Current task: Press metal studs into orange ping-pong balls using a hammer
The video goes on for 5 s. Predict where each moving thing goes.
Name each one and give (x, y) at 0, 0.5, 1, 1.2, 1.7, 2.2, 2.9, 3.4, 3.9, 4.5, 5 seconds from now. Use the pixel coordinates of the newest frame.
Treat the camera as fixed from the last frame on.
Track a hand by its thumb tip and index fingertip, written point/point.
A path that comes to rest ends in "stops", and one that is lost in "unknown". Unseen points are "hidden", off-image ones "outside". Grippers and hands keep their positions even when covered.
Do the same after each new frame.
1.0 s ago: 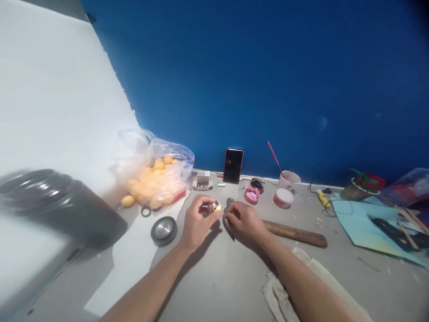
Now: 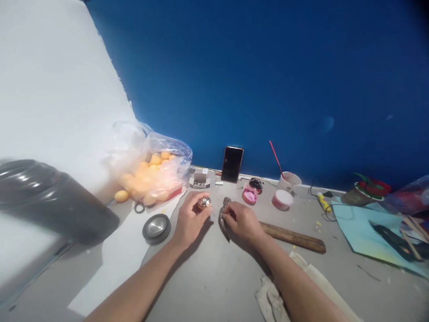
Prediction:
orange ping-pong ball with metal studs: (205, 203) (203, 200) (201, 196) (205, 197) (200, 194) (209, 203) (208, 206) (207, 207) (204, 204) stops
left hand: (211, 206)/(209, 197) (209, 204)/(206, 193) (204, 201)/(203, 188) (207, 203)/(205, 190) (204, 195)/(201, 189) (214, 207)/(212, 195) (215, 212)/(210, 203) (216, 212)/(209, 204) (213, 210)/(209, 199) (209, 200)/(209, 196) (206, 198)/(209, 194)
right hand: (227, 216)/(225, 219) (227, 216)/(226, 219) (235, 221)/(237, 218) (234, 222)/(237, 219) (234, 211)/(236, 211) (234, 209)/(230, 200) (238, 205)/(236, 199) (235, 210)/(232, 207) (235, 210)/(235, 205) (235, 218)/(235, 217) (236, 220)/(234, 218)

